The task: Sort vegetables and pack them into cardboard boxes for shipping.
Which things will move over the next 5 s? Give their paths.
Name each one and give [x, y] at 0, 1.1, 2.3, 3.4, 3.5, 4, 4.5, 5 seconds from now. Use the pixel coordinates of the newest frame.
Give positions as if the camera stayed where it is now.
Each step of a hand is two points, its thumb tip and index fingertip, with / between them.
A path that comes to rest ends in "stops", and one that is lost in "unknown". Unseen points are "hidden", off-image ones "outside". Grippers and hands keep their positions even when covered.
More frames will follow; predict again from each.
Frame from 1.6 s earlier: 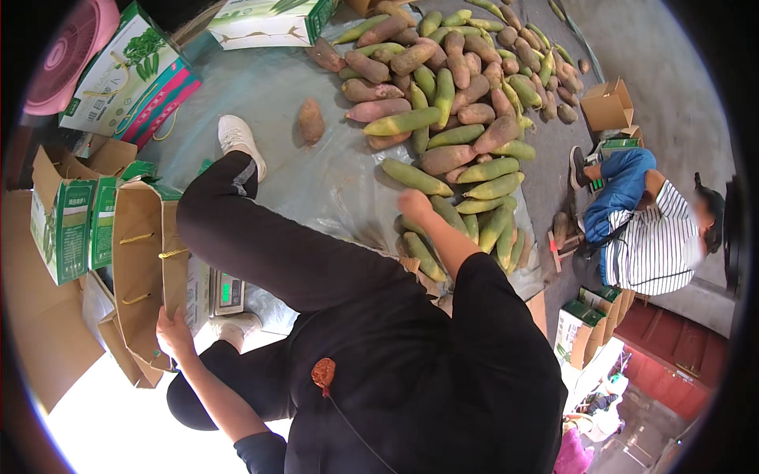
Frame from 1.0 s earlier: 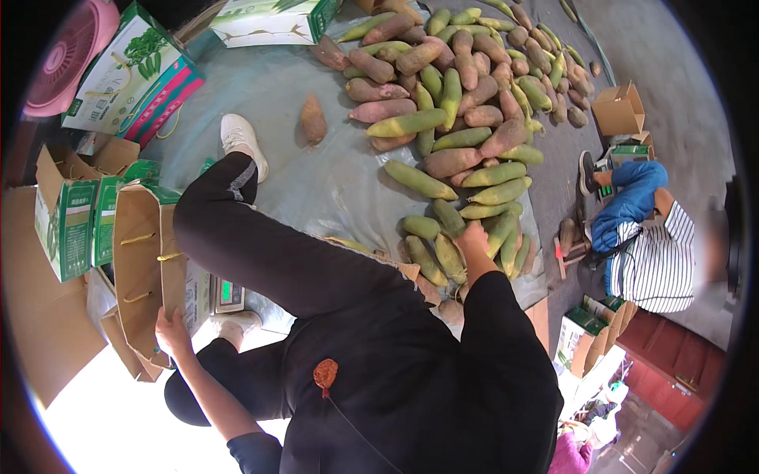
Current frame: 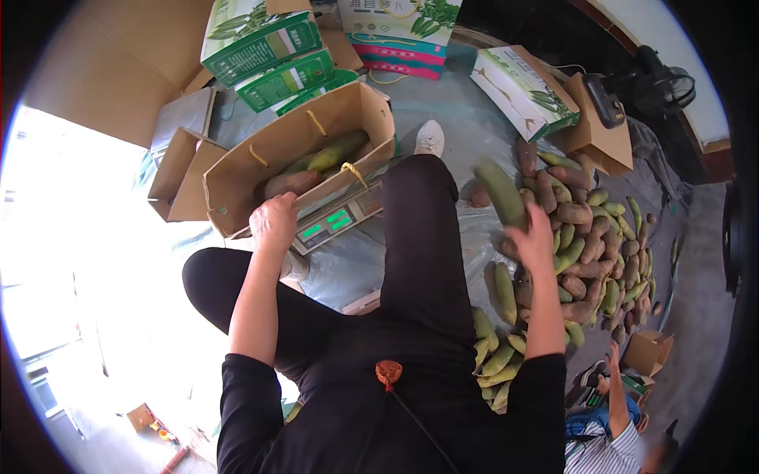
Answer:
dark green radish: [502, 196] [312, 148] stops
long yellow-green radish: [569, 255] [569, 255] [549, 248] [526, 249] [528, 225] [439, 89] [336, 146] [323, 161]
left hand: [296, 209]/[294, 202] [287, 208]/[285, 198] [280, 208]/[274, 203] [294, 210]/[295, 201] [295, 211]/[293, 200] [296, 210]/[294, 199] [297, 208]/[295, 196] [302, 202]/[299, 187]
right hand: [512, 231]/[524, 209] [470, 288]/[473, 281] [518, 244]/[522, 236] [531, 251]/[544, 242] [535, 228]/[547, 217] [459, 90]/[472, 56] [356, 122]/[354, 98] [468, 254]/[472, 253]

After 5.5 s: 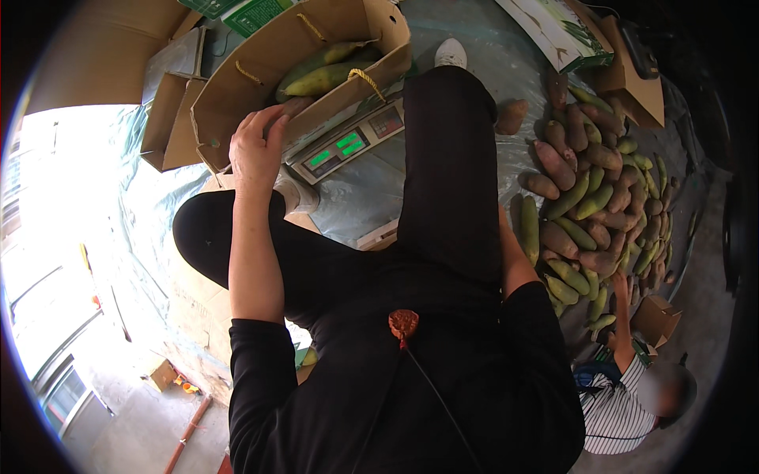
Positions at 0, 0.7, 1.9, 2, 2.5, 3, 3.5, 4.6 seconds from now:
green and white cardboard box with yellow handles: [302, 81] [302, 81] [302, 81] [301, 73] [316, 69] [243, 94] [188, 259] [264, 315]
left hand: [284, 117]/[280, 108] [278, 115]/[276, 108] [204, 138]/[193, 132] [215, 138]/[207, 131] [238, 115]/[232, 119] [185, 160]/[189, 161] [182, 312]/[185, 310] [185, 279]/[181, 272]
right hand: [477, 203]/[479, 205] [474, 206]/[476, 208] [422, 12]/[424, 8] [409, 13]/[413, 7] [417, 15]/[408, 7] outside [199, 210]/[199, 176] [269, 55]/[269, 48]

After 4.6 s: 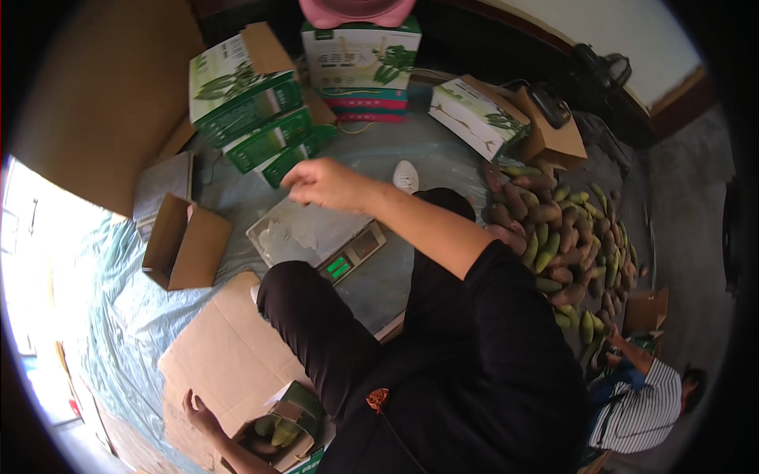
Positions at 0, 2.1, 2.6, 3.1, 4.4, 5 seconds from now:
green and white cardboard box with yellow handles: [478, 116] [461, 107] [452, 103] [483, 121] [334, 202] [318, 210]
right hand: [294, 196]/[289, 190] [485, 145]/[499, 145] [464, 134]/[465, 136] [496, 126]/[493, 124] [374, 207]/[379, 203] [473, 237]/[471, 238]

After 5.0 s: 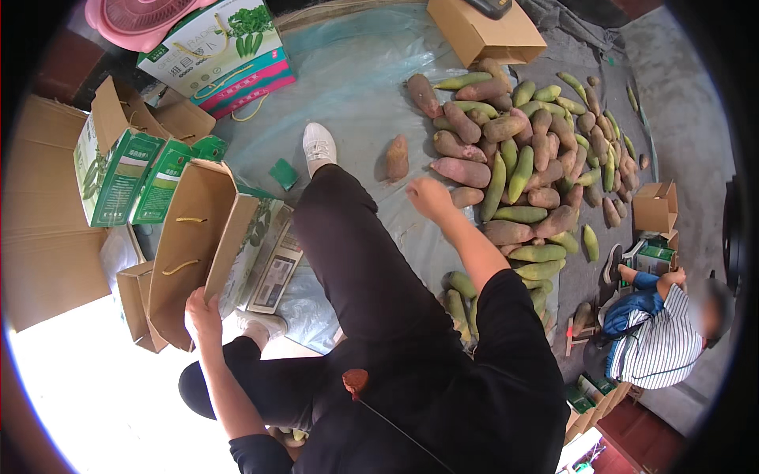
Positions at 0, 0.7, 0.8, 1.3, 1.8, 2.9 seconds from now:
reddish-brown radish: [423, 96] [423, 96] [423, 96] [421, 95] [418, 103] [410, 131]
left hand: [215, 300]/[206, 291] [210, 304]/[206, 298] [209, 308]/[204, 300] [208, 316]/[204, 306] [207, 318]/[203, 307] [210, 305]/[201, 290]
right hand: [410, 193]/[410, 193] [420, 168]/[424, 160] [424, 149]/[427, 138] [429, 116]/[442, 91] [425, 118]/[432, 107] [456, 260]/[457, 247]

